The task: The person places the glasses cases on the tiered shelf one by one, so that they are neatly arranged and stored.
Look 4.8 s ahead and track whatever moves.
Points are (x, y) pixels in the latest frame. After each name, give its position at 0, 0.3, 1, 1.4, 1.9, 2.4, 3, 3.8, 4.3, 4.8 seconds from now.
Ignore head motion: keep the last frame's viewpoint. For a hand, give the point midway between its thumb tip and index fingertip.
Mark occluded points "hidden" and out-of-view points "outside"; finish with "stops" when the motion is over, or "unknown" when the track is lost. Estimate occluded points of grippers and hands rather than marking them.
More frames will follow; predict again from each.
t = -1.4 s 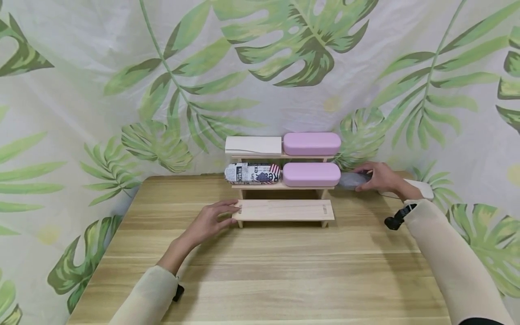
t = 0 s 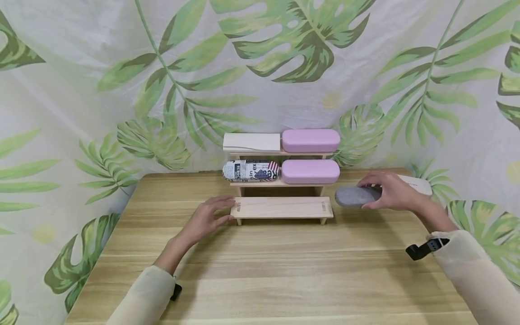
gray fabric glasses case: (361, 196) (350, 203) (319, 212) (305, 210) (292, 209) (279, 208) (273, 205) (262, 204) (260, 204) (257, 204)
right hand: (348, 198) (338, 204) (308, 212) (294, 210) (281, 209) (268, 208) (262, 206) (251, 205) stops

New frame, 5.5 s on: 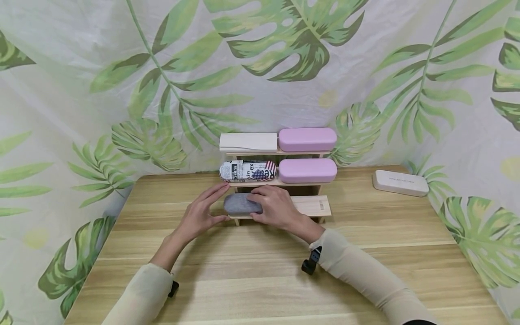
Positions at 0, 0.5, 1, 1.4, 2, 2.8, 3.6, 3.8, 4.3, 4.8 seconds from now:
right hand: (239, 205) (239, 204) (245, 205) (257, 204) (280, 201) (312, 194) (335, 192) (340, 190) (356, 187) (367, 184)

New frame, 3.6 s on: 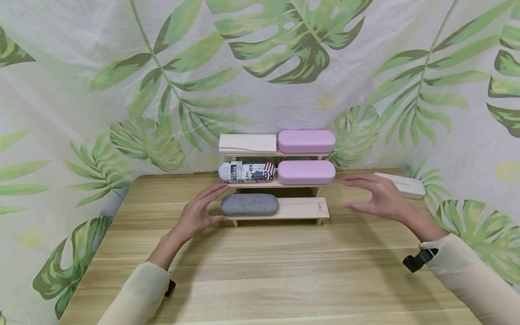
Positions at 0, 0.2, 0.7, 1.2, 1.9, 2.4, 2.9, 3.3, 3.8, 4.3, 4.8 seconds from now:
white rounded glasses case with lettering: (400, 185) (400, 185) (400, 185) (400, 185) (396, 184) (396, 184) (395, 184) (395, 185) (397, 190) (397, 192) (395, 196)
right hand: (334, 193) (339, 192) (354, 189) (365, 186) (375, 184) (378, 185) (379, 186) (379, 187) (378, 190) (378, 192) (378, 196)

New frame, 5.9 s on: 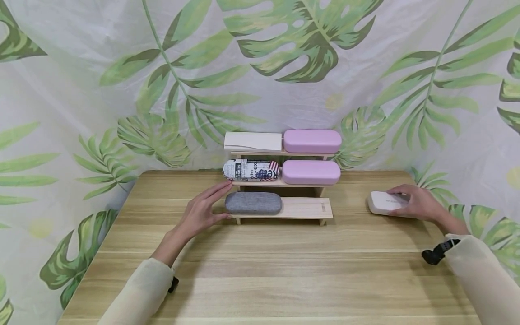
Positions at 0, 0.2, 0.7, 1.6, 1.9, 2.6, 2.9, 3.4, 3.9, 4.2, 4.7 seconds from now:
white rounded glasses case with lettering: (394, 203) (392, 204) (383, 203) (366, 206) (360, 207) (344, 207) (340, 206) (330, 207) (322, 207) (319, 205) (315, 205)
right hand: (376, 202) (374, 203) (366, 203) (350, 205) (344, 207) (329, 207) (324, 206) (314, 208) (306, 208) (303, 207) (298, 207)

